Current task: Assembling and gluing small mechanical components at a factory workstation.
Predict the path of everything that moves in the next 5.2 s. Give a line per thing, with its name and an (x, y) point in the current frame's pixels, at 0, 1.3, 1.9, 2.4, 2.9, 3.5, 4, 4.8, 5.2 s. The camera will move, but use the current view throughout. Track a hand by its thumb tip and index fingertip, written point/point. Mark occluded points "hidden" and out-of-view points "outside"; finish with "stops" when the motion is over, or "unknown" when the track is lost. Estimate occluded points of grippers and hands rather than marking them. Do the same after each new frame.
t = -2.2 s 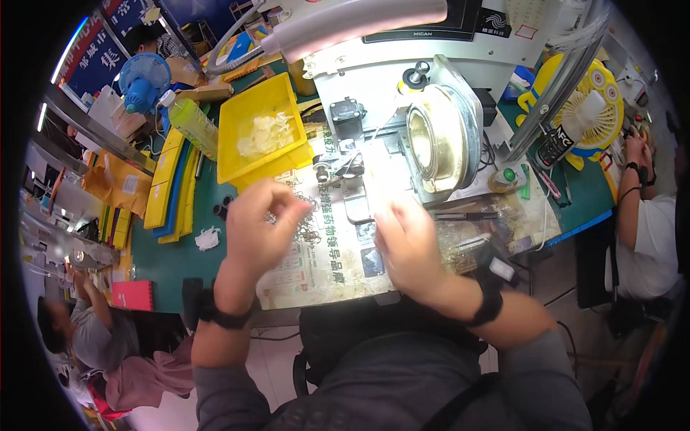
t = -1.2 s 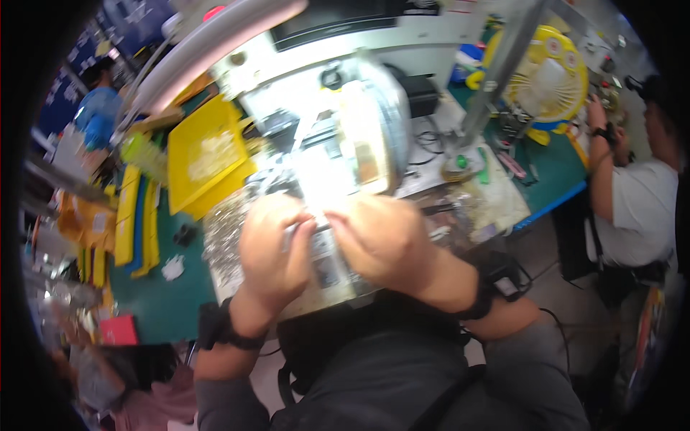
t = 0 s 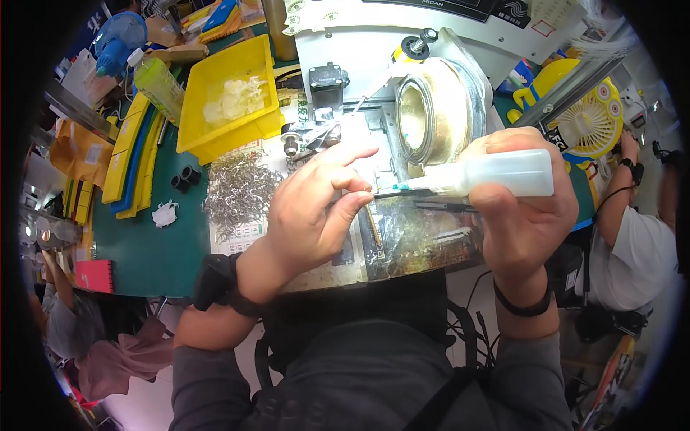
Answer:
small metal fish hook: (383, 195) (346, 189) (344, 192) (327, 186) (319, 184) (346, 185) (377, 196) (380, 194) (381, 201)
white plastic glue bottle: (498, 175) (608, 110) (592, 115) stops
dark metal tweezers: (444, 206) (444, 206) (439, 210) (458, 206) (479, 201) (528, 228) (481, 195) (475, 193) (468, 204)
left hand: (365, 191)/(358, 187) (341, 189)/(331, 189) (339, 190)/(329, 192) (324, 186)/(317, 189) (320, 181)/(312, 184) (333, 190)/(333, 188) (364, 196)/(359, 188) (367, 201)/(363, 192) (372, 207)/(367, 197)
right hand: (467, 203)/(491, 143) (600, 103)/(605, 108) (456, 221)/(462, 207) (481, 210)/(482, 201) (475, 215)/(474, 208) (520, 235)/(515, 217) (439, 205)/(446, 184) (428, 192)/(437, 177) (419, 198)/(431, 184)

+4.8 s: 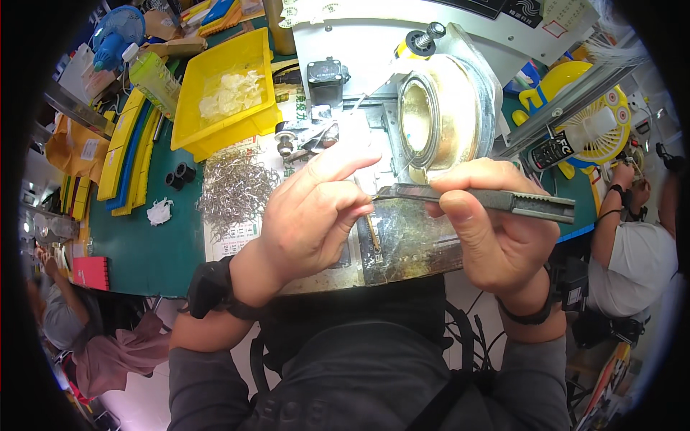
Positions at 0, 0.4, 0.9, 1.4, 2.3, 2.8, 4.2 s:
small metal fish hook: (379, 197) (381, 205) (353, 201) (343, 192) stops
pink thread snips: (539, 186) (539, 186) (539, 186) (529, 176) (528, 209) (523, 208) (550, 187)
left hand: (366, 204)/(362, 195) (371, 210)/(365, 200) (337, 202)/(338, 198) (341, 191)/(335, 189) stops
right hand: (431, 200)/(441, 184) (422, 205)/(435, 190) (533, 207)/(529, 192) (532, 179)/(534, 175) (536, 194)/(518, 213) (526, 200)/(506, 215) (547, 182)/(551, 180)

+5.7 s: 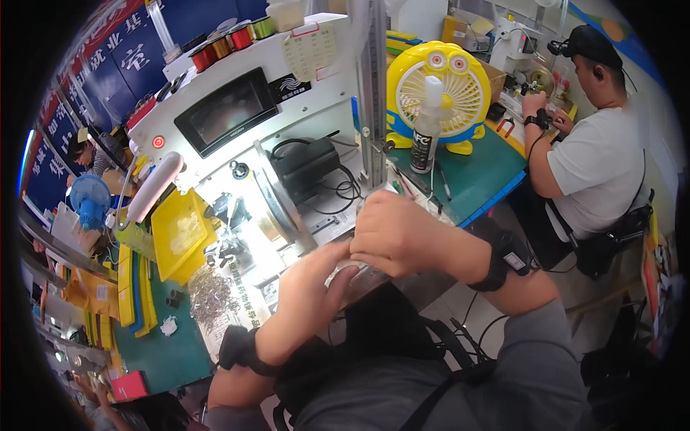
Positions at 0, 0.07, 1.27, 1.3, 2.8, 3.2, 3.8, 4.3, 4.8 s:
small metal fish hook: (354, 262) (357, 262) hidden hidden (360, 290) (330, 300) hidden hidden hidden
pink thread snips: (417, 185) (417, 185) (412, 212) (409, 224) (388, 277) (425, 176) stops
left hand: (345, 269)/(342, 241) (350, 272)/(350, 255) (305, 295)/(318, 285) (310, 297)/(323, 287) (344, 297)/(351, 292) (307, 296)/(302, 267) (312, 301)/(323, 300) (242, 328)/(256, 332) (245, 281)/(259, 270)
right hand: (360, 256)/(364, 249) (363, 259)/(366, 252) (415, 216)/(417, 215) (415, 232)/(414, 229) (387, 281)/(382, 273) (424, 174)/(431, 166) unknown

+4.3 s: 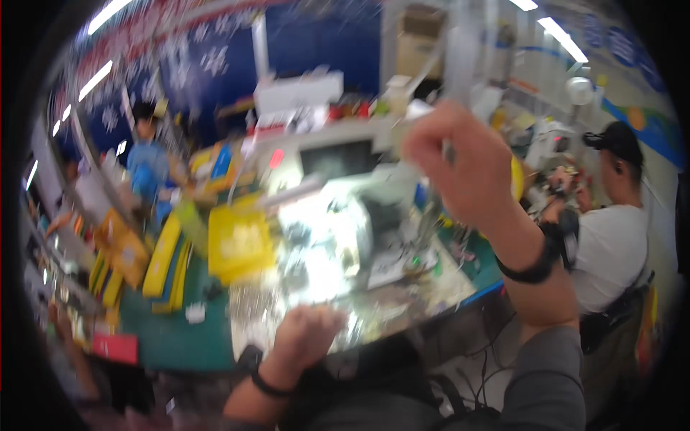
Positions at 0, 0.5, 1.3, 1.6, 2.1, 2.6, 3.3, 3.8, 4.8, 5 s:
small metal fish hook: hidden hidden (358, 313) (359, 313) (363, 308) (361, 313) (407, 314) (499, 291) hidden hidden
left hand: (303, 321)/(313, 327) (318, 285)/(334, 280) (350, 322)/(343, 295) (356, 321)/(353, 307) (357, 319)/(354, 311) (357, 317)/(353, 310) (399, 337)/(378, 295) (435, 326)/(453, 302) (431, 342)/(448, 311) (394, 365)/(404, 336)
right hand: (411, 146)/(414, 144) (365, 322)/(347, 315) (369, 314)/(369, 311) (368, 318)/(370, 313) (377, 307)/(376, 302) (382, 313)/(375, 305) (417, 310)/(411, 310) (504, 293)/(500, 295) (480, 304)/(473, 304) (496, 302)/(496, 293)

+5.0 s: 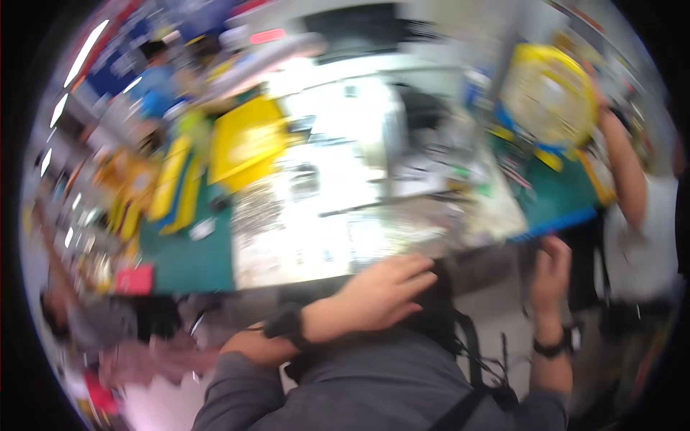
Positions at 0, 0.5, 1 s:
left hand: (415, 308)/(433, 275) (320, 310)/(313, 295) (291, 376)/(283, 366)
right hand: (545, 253)/(547, 241) (425, 253)/(422, 246) (301, 352)/(298, 357)

